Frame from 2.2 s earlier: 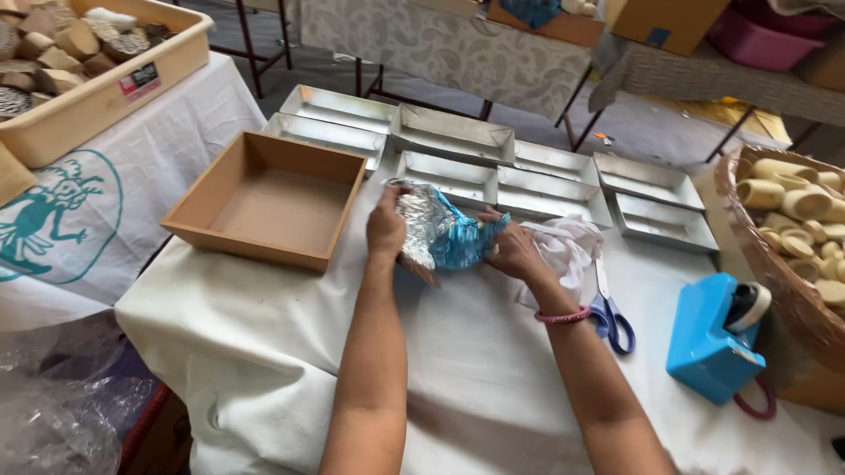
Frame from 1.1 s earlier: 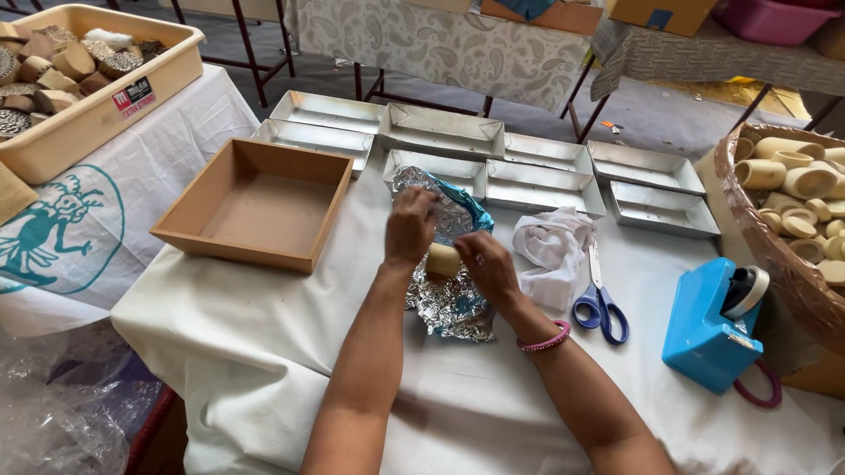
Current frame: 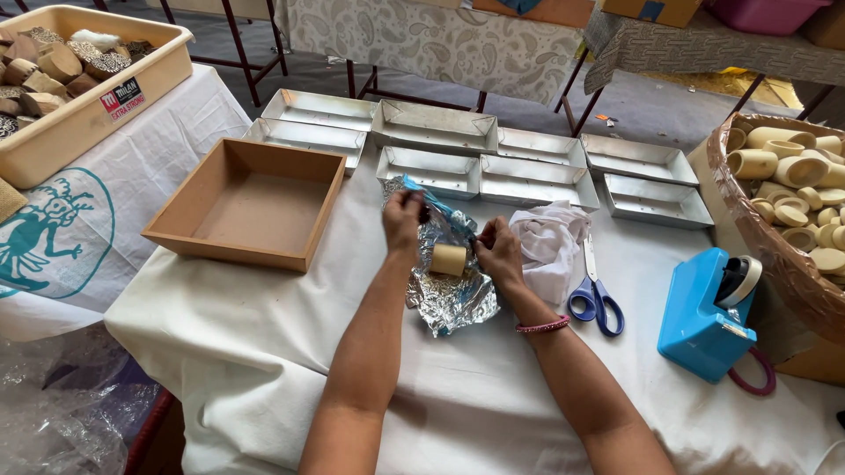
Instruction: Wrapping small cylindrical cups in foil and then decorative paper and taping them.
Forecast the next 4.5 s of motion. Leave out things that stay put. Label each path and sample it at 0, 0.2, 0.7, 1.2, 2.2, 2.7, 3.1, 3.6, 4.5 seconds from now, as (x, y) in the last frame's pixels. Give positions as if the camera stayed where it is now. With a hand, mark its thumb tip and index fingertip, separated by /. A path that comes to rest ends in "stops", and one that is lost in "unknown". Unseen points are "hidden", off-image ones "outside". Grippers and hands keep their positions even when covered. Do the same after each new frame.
blue and silver foil sheet: (446, 257) (439, 251) (435, 232) (444, 233) (450, 237) stops
small cylindrical wooden cup: (448, 260) (448, 260) (452, 269) (443, 277) (445, 278) (442, 278) (444, 278) (448, 281) (449, 268)
blue-handled scissors: (593, 288) (593, 288) (593, 288) (593, 288) (593, 288) (593, 288) (593, 288) (593, 288) (603, 302)
small crumpled blue foil scrap: hidden hidden (467, 208) (494, 225) (535, 182) (560, 128) (583, 79) hidden hidden
left hand: (420, 191)/(421, 195) (395, 188)/(398, 187) (475, 254)/(453, 252) (468, 270)/(460, 263) (472, 271)/(463, 258) (482, 273)/(456, 271) (487, 273)/(467, 266) (452, 286)/(465, 260) (471, 268)/(447, 251)
right hand: (476, 241)/(485, 233) (482, 236)/(492, 228) (476, 232)/(477, 207) (516, 216)/(523, 203) (513, 213)/(504, 196) (516, 180)/(525, 180) (549, 133)/(578, 82) (480, 244)/(475, 231) (597, 283)/(612, 272)

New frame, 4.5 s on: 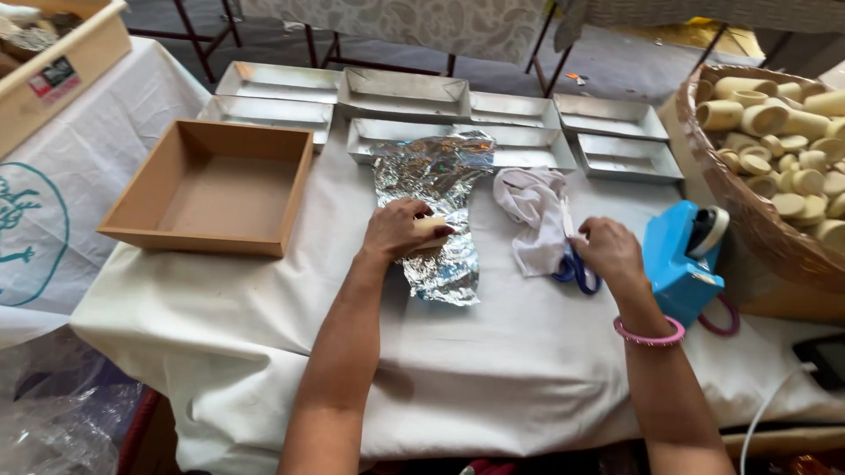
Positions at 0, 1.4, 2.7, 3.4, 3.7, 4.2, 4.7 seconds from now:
blue and silver foil sheet: (436, 205) (436, 205) (433, 222) (436, 219) (441, 212) (437, 228) (443, 217)
small cylindrical wooden cup: (428, 231) hidden (334, 228) stops
blue-handled scissors: (574, 257) (499, 243) (528, 265) (543, 287) (554, 278) (539, 286) (515, 286)
left hand: (450, 232)/(426, 217) (398, 215)/(367, 191) (435, 236)/(425, 222) (450, 272)/(432, 209) (471, 257)/(436, 209) (440, 285)/(437, 224) (437, 286)/(437, 227)
right hand: (570, 241)/(584, 230) (516, 255)/(526, 238) (569, 285)/(568, 257) (569, 311)/(572, 291) (564, 307)/(573, 304) (562, 288)/(566, 313) (534, 292)/(547, 309)

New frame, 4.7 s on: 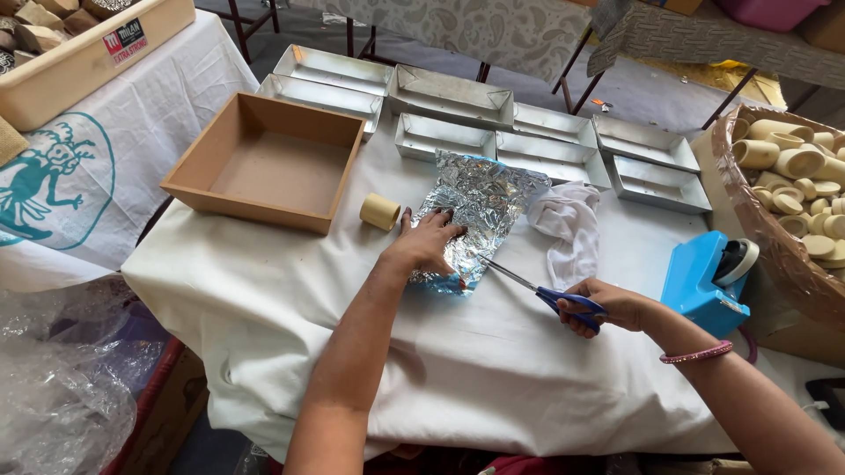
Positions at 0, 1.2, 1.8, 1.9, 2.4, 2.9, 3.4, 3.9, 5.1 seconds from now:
blue-handled scissors: (544, 293) (537, 287) (545, 291) (546, 292) (543, 291) (539, 290) (531, 286) (522, 282) (508, 275)
left hand: (459, 286)/(462, 229) (461, 294)/(468, 231) (456, 287)/(471, 226) (461, 295)/(469, 227) (464, 299)/(468, 228) (459, 295)/(463, 229) (463, 300)/(463, 229) (461, 298)/(462, 228) (464, 293)/(462, 203)
right hand: (558, 301)/(567, 320) (548, 297)/(559, 311) (557, 299)/(572, 316) (558, 301)/(574, 317) (552, 301)/(568, 316) (546, 299)/(562, 314) (539, 296)/(556, 310) (530, 292)/(547, 306) (511, 285)/(531, 298)

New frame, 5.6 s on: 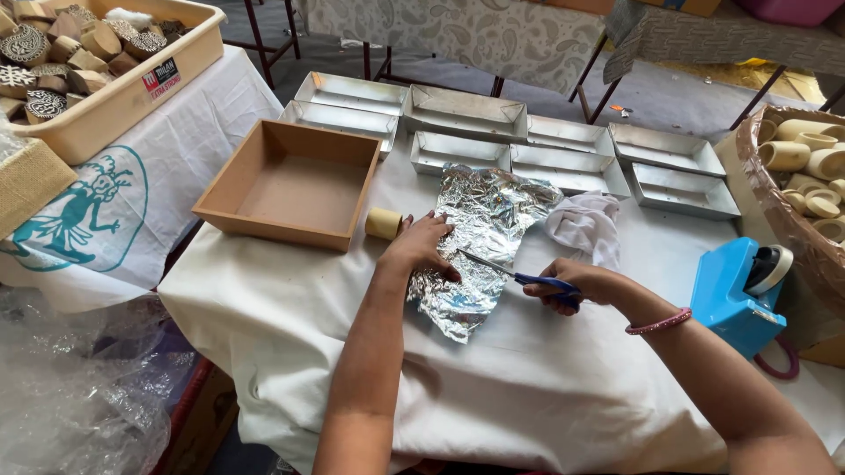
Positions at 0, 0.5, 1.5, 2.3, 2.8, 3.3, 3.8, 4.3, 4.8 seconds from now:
blue and silver foil sheet: (481, 240) (479, 240) (477, 234) (464, 196) (480, 223) (470, 231) (501, 224) (465, 226) (474, 217)
small cylindrical wooden cup: (383, 223) (383, 223) (383, 223) (383, 223) (383, 223) (383, 223) (377, 208) (508, 212) (498, 241)
blue-handled scissors: (520, 277) (510, 272) (487, 258) (624, 241) (639, 246) stops
blue and silver foil offcut: hidden hidden hidden (479, 267) (453, 270) (719, 130) (567, 63) stops
left hand: (457, 283)/(452, 227) (457, 284)/(453, 223) (455, 284)/(453, 223) (457, 229)/(440, 222) (437, 230)/(437, 232) (457, 259)/(433, 232) (462, 238)/(455, 219) (458, 240)/(451, 241) (452, 270)/(448, 219)
right hand: (525, 288)/(546, 302) (512, 281)/(535, 294) (486, 269)/(505, 280) (624, 265)/(642, 259) (469, 293)/(457, 266) (552, 184)/(575, 142) (392, 232)/(390, 205) (491, 221)/(499, 205) (479, 253)/(479, 223)

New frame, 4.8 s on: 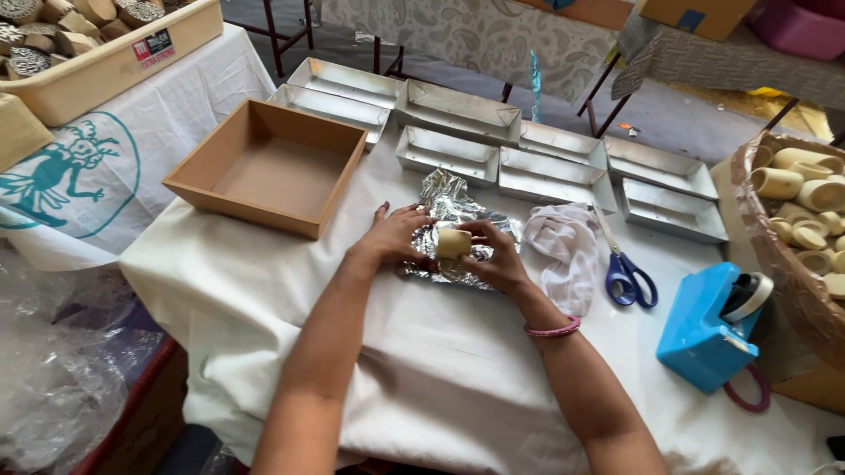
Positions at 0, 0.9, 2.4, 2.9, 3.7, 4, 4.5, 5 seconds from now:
blue and silver foil sheet: (459, 222) (463, 215) (444, 235) (448, 239) (462, 227) (454, 225) (469, 222) (465, 220)
left hand: (432, 272)/(433, 221) (452, 247)/(448, 232) (435, 239)/(439, 239) (435, 242)/(426, 227) (427, 256)/(420, 241) (407, 233)/(384, 221) (417, 188)/(428, 190) (445, 230)/(425, 205)
right hand: (459, 257)/(462, 227) (467, 257)/(470, 247) (466, 267)/(470, 242) (463, 260)/(478, 231) (460, 265)/(459, 228) stops

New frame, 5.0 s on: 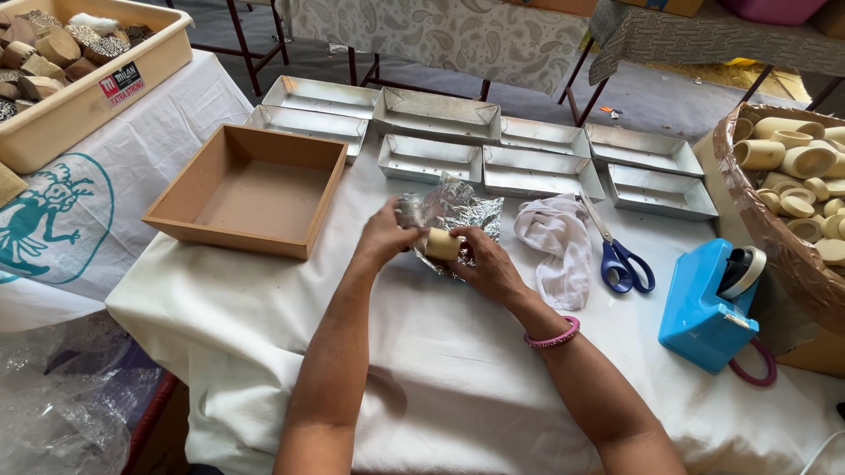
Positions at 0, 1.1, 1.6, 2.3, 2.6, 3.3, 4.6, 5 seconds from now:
blue and silver foil sheet: (456, 222) (461, 223) (461, 231) (453, 233) (460, 239) (459, 245) (443, 248) (454, 242)
left hand: (436, 234)/(414, 211) (439, 282)/(436, 235) (445, 261)/(441, 238) (451, 248)/(440, 241) (449, 265)/(445, 243) (446, 260)/(441, 246) (439, 239)/(430, 234) (457, 257)/(451, 235)
right hand: (449, 264)/(452, 232) (468, 265)/(466, 255) (486, 267)/(486, 262) (455, 255)/(459, 243) (450, 273)/(451, 247) (454, 271)/(456, 249) (459, 264)/(455, 240) (456, 262)/(454, 231)

